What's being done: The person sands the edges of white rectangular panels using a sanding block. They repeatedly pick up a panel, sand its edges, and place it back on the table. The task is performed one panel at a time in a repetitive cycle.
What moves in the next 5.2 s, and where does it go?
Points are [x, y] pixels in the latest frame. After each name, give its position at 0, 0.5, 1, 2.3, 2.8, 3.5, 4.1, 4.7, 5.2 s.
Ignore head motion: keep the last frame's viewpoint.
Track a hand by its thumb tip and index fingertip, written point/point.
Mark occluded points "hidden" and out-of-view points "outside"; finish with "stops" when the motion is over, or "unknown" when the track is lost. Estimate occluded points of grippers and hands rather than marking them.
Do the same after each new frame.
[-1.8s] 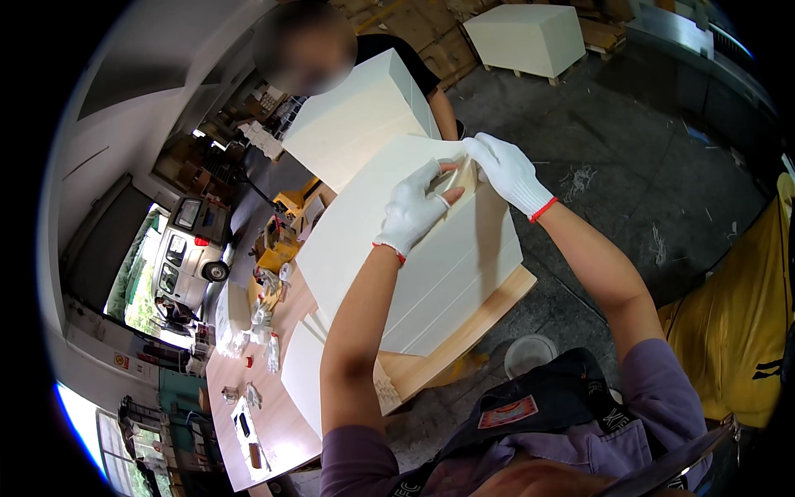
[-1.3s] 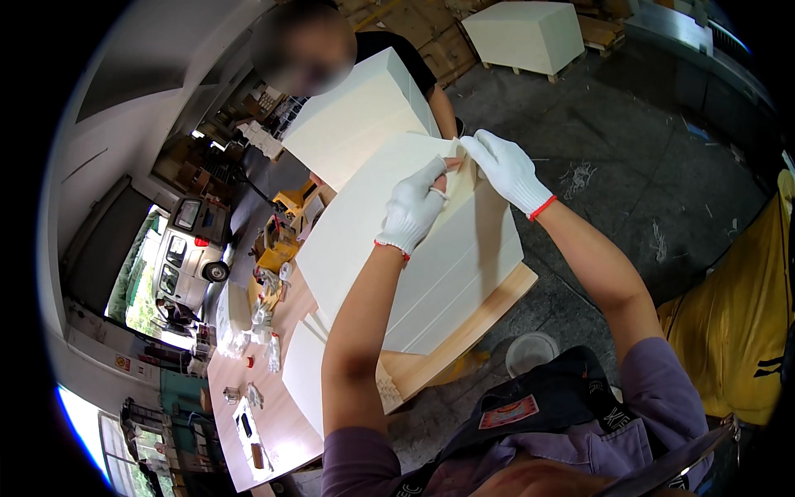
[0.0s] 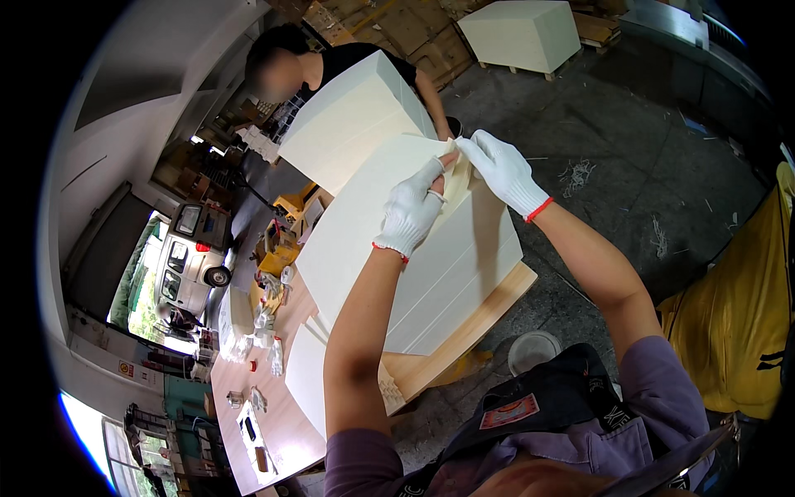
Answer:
right hand: [462, 140]/[478, 158] [465, 139]/[477, 155] [472, 172]/[492, 169] [465, 143]/[479, 159] [466, 142]/[479, 159] [466, 141]/[481, 161] [467, 143]/[480, 158] [475, 174]/[492, 169] [462, 149]/[466, 156]

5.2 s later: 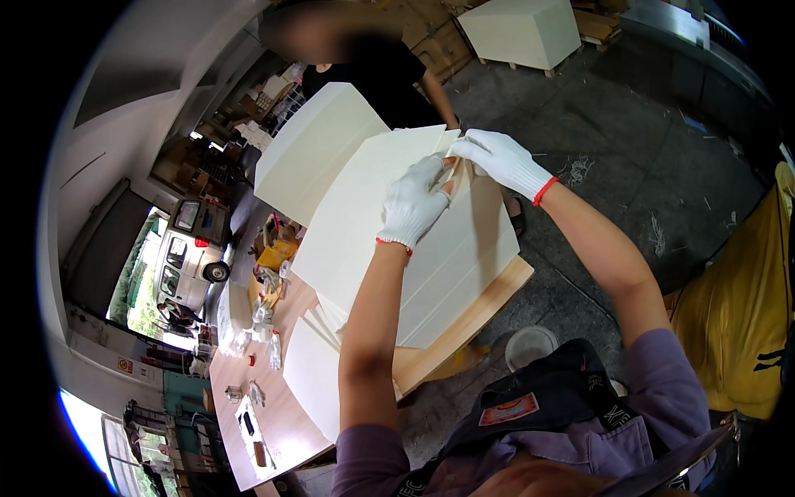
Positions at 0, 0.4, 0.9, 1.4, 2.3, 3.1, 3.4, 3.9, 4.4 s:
fanned bunch of white sheets: [363, 207] [363, 206] [363, 206] [364, 205] [363, 205] [357, 211] [360, 217] [401, 249] [298, 329]
left hand: [449, 181]/[446, 160] [453, 185]/[446, 164] [454, 184]/[452, 164] [445, 174]/[451, 159] [453, 183]/[453, 167] [440, 191]/[439, 156] [426, 284]/[425, 267] [347, 336]/[379, 313] [328, 411]/[319, 397]
right hand: [458, 143]/[462, 150] [464, 138]/[473, 154] [464, 140]/[473, 153] [463, 140]/[475, 153] [464, 142]/[476, 154] [460, 130]/[452, 133] [402, 199]/[396, 200] [480, 210]/[474, 210] [357, 324]/[355, 320]

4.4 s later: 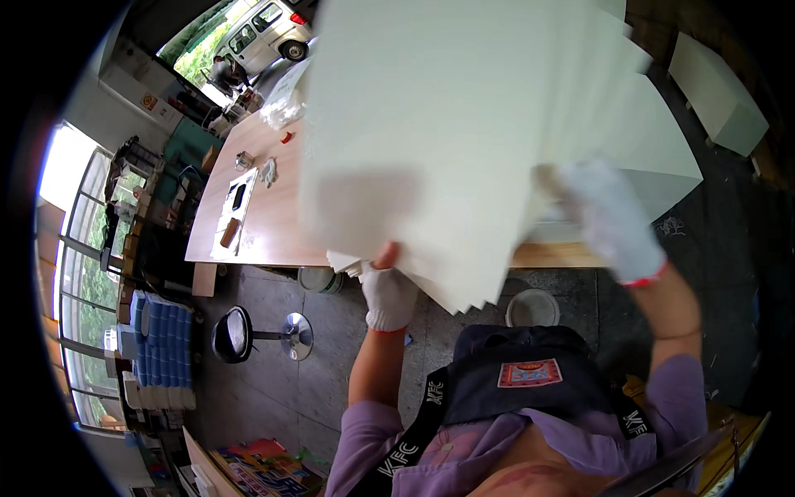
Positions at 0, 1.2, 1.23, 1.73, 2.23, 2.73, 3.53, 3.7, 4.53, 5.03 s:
fanned bunch of white sheets: [447, 130] [396, 183] stops
tall stack of white sheets: [615, 162] [615, 162] [615, 162] [577, 164] [570, 181] [567, 174] [611, 191] stops
left hand: [395, 243]/[389, 218] [425, 273]/[420, 255] [441, 265]/[439, 248] [474, 199]/[482, 197] [463, 209]/[471, 207] [460, 211]/[467, 207] [656, 160]/[663, 151] [658, 162]/[664, 153] [668, 174]/[674, 152] [668, 180]/[672, 161]
right hand: [556, 186]/[542, 179] [562, 287]/[555, 286] [584, 286]/[579, 284] [643, 204]/[631, 195] [641, 218]/[628, 212] [639, 212]/[627, 206] [693, 179]/[699, 192] [691, 162]/[698, 172] [710, 159]/[694, 170] [709, 160]/[693, 171]

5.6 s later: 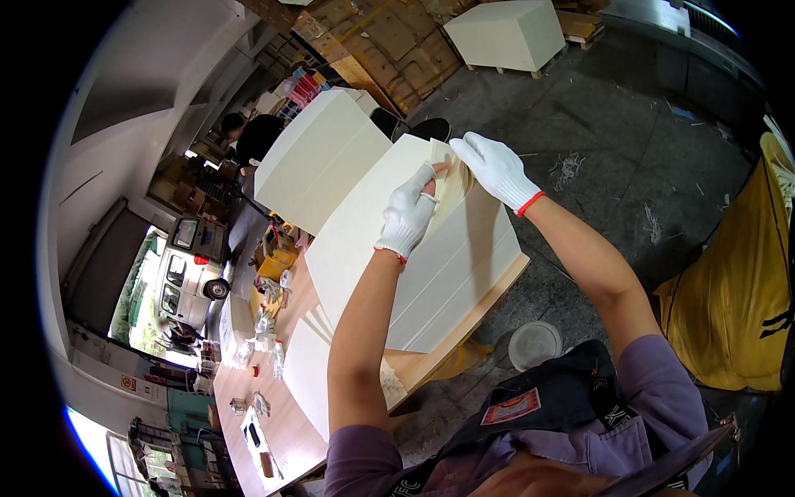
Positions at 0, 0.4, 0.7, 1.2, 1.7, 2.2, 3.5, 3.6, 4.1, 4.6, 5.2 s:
left hand: [441, 184]/[440, 169] [446, 188]/[443, 174] [440, 185]/[444, 176] [452, 196]/[449, 174] [445, 195]/[450, 165] [447, 187]/[447, 166] [448, 183]/[451, 169] [452, 188]/[451, 173] [445, 178]/[450, 166] [460, 192]/[453, 173] [454, 197]/[461, 169]
right hand: [456, 142]/[470, 158] [457, 142]/[471, 157] [456, 142]/[471, 157] [461, 141]/[474, 154] [470, 174]/[490, 165] [457, 145]/[469, 161] [462, 145]/[475, 161] [463, 145]/[475, 161] [461, 146]/[475, 162] [463, 146]/[475, 161] [475, 167]/[493, 168]

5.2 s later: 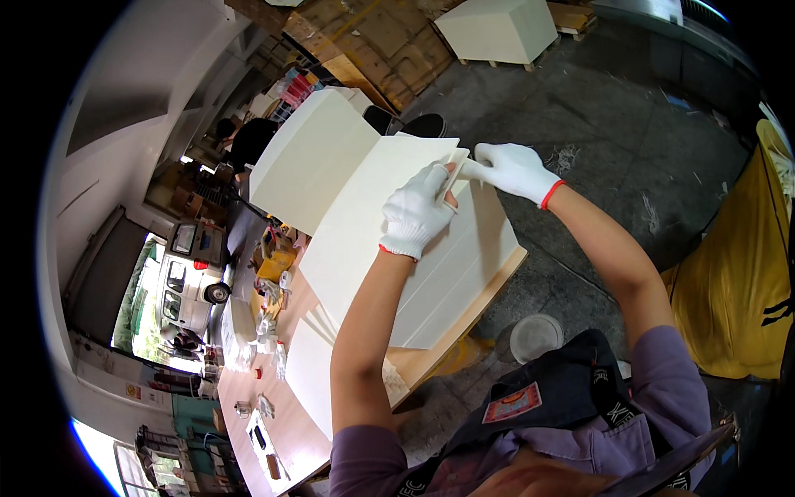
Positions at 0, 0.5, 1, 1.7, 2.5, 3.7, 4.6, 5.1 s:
right hand: [467, 161]/[486, 162] [450, 149]/[458, 155] [456, 143]/[466, 155] [456, 142]/[468, 155] [455, 142]/[469, 158] [461, 168]/[473, 156] [455, 146]/[464, 156] [456, 144]/[465, 155]

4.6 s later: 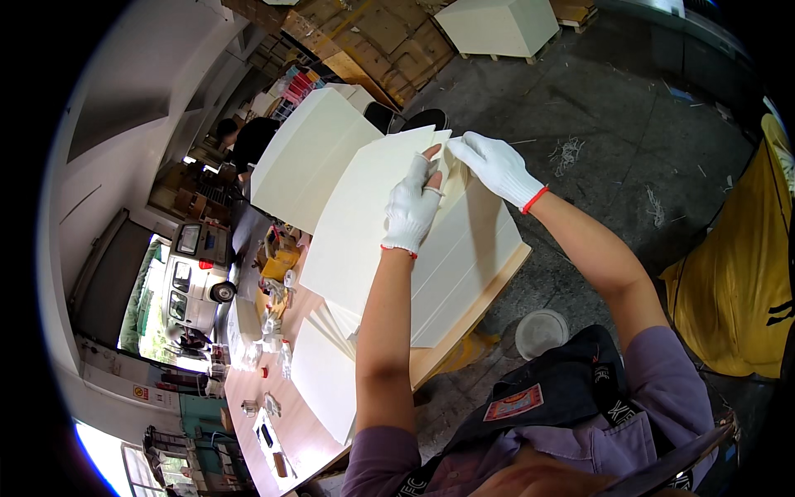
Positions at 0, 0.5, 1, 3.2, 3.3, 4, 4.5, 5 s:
fanned bunch of white sheets: [361, 211] [362, 211] [362, 211] [417, 282] [401, 293] [323, 379] stops
left hand: [444, 176]/[441, 160] [452, 185]/[449, 168] [454, 188]/[449, 169] [390, 350]/[394, 335] [386, 366]/[384, 351] [346, 411]/[345, 409] stops
right hand: [455, 143]/[465, 153] [457, 141]/[466, 152] [457, 142]/[468, 152] [500, 196]/[488, 194] [480, 198]/[469, 196] [341, 372]/[357, 371] [346, 367]/[358, 367] [452, 354]/[451, 362]

